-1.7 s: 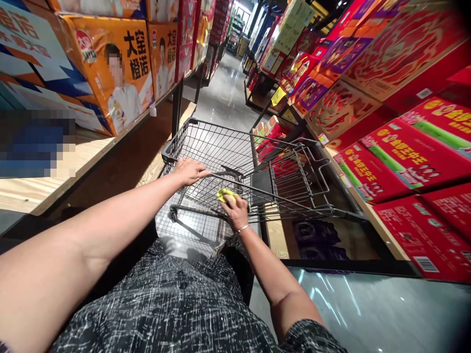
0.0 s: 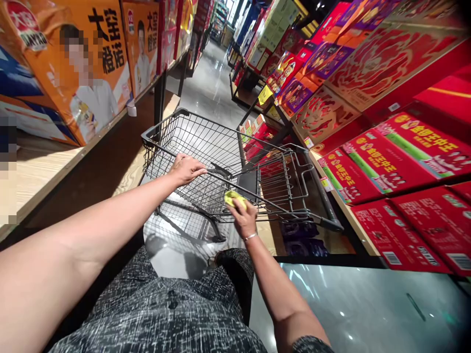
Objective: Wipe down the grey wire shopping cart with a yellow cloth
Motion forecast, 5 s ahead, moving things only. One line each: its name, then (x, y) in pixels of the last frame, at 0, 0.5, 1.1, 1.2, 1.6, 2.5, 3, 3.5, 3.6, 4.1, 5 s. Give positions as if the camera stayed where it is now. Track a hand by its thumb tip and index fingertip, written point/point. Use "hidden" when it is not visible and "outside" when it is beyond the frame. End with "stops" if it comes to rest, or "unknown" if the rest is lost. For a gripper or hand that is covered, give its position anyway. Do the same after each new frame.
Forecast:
grey wire shopping cart: (219, 175) (214, 168) (215, 171) (215, 172) (219, 175) (220, 172) (217, 166) (215, 164) (217, 164) (207, 163) (204, 171)
yellow cloth: (234, 199) (236, 177) (265, 192) (276, 196) (247, 204) (279, 199) (275, 193) (290, 212) (277, 207) (223, 172) (208, 184)
left hand: (207, 171)/(205, 172) (203, 165)/(203, 167) (201, 168)/(200, 166) (202, 168)/(199, 166) (232, 189)/(233, 179) (234, 186)/(239, 179) (225, 185)/(237, 178) (236, 183)/(236, 180) (246, 192)/(247, 186) (215, 183)/(211, 192) (180, 168)/(194, 162)
right hand: (236, 212)/(227, 206) (232, 188)/(232, 173) (265, 206)/(257, 194) (278, 210)/(272, 197) (244, 217)/(240, 206) (270, 214)/(268, 200) (272, 210)/(264, 196) (295, 232)/(288, 210) (286, 229)/(277, 206) (229, 177)/(224, 169) (262, 183)/(263, 183)

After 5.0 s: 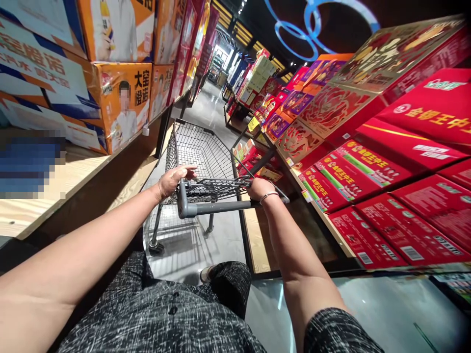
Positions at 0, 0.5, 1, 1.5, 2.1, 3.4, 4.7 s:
grey wire shopping cart: (205, 175) (201, 175) (203, 174) (207, 174) (212, 174) (208, 166) (214, 185)
yellow cloth: (207, 184) (198, 189) (190, 188) (265, 189) (193, 172) hidden (240, 190)
left hand: (188, 170)/(197, 168) (188, 170)/(197, 167) (185, 166)/(195, 164) (183, 160)/(188, 153) (187, 169)/(176, 175) (220, 190)/(218, 178) (187, 171)/(182, 176)
right hand: (249, 188)/(251, 188) (201, 190)/(200, 186) (194, 207)/(186, 192) (260, 192)/(259, 187) (189, 190)/(187, 174) (228, 179)/(230, 179) (240, 192)/(239, 191)

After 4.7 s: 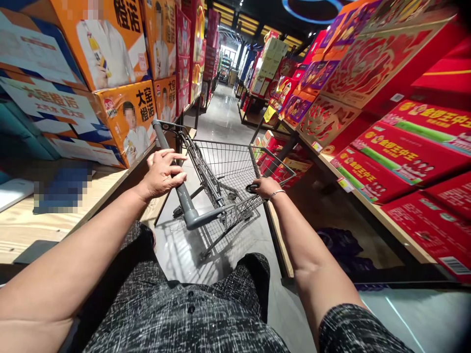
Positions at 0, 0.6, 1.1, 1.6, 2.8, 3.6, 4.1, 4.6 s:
grey wire shopping cart: (221, 184) (234, 193) (232, 193) (243, 194) (242, 188) (226, 196) (220, 188) (221, 181)
yellow cloth: (252, 187) (240, 193) (238, 194) hidden (255, 199) (226, 184) (211, 180) (223, 169)
left hand: (186, 174)/(184, 179) (203, 189)/(189, 188) (196, 170)/(186, 170) (191, 162)/(188, 161) (197, 151)/(196, 146) (201, 164)/(199, 164) stops
right hand: (253, 190)/(253, 188) (236, 193)/(240, 194) (233, 191)/(235, 194) unknown

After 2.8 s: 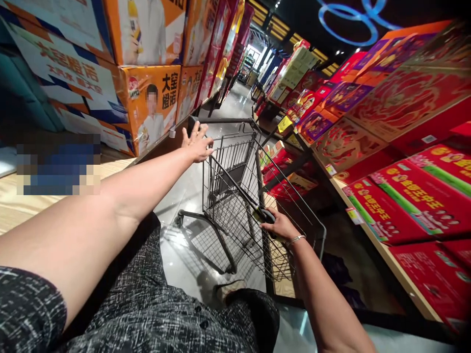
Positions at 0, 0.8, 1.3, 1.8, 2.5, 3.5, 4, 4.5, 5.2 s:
grey wire shopping cart: (254, 201) (235, 206) (232, 197) (234, 191) (236, 184) (238, 186) (238, 184) (237, 188) (238, 196)
yellow cloth: (265, 216) (236, 192) (218, 182) (233, 173) (239, 181) (258, 167) (229, 202) (245, 189) (272, 166)
left hand: (214, 152)/(214, 146) (215, 167)/(213, 165) (215, 167)/(212, 166) (215, 167)/(213, 167) (215, 166)/(214, 166) (216, 166)/(215, 166) (217, 165)/(215, 165) (216, 166)/(213, 166) (213, 165)/(217, 155)
right hand: (260, 225)/(260, 210) (227, 178)/(229, 175) (214, 191)/(216, 182) (236, 168)/(243, 165) (242, 177)/(248, 176) (254, 173)/(252, 171) (225, 212)/(223, 203) unknown

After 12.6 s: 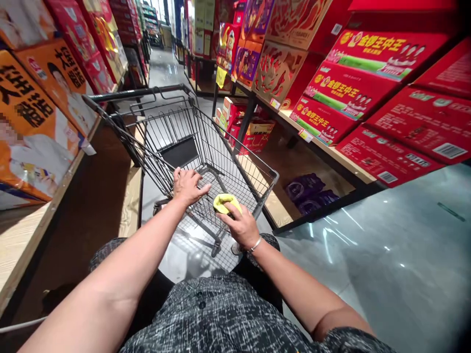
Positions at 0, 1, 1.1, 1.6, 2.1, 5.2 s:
grey wire shopping cart: (200, 169) (224, 169) (224, 169) (223, 175) (225, 182) (234, 176)
yellow cloth: (226, 204) (209, 158) (206, 158) (159, 219) (168, 258) hidden
left hand: (211, 185)/(204, 180) (161, 160)/(158, 144) (163, 166)/(159, 149) (162, 221)/(170, 207) (175, 242)/(175, 241) unknown
right hand: (228, 219)/(217, 213) (208, 163)/(208, 159) (204, 165)/(204, 160) (171, 255)/(164, 218) (189, 218)/(194, 217) unknown

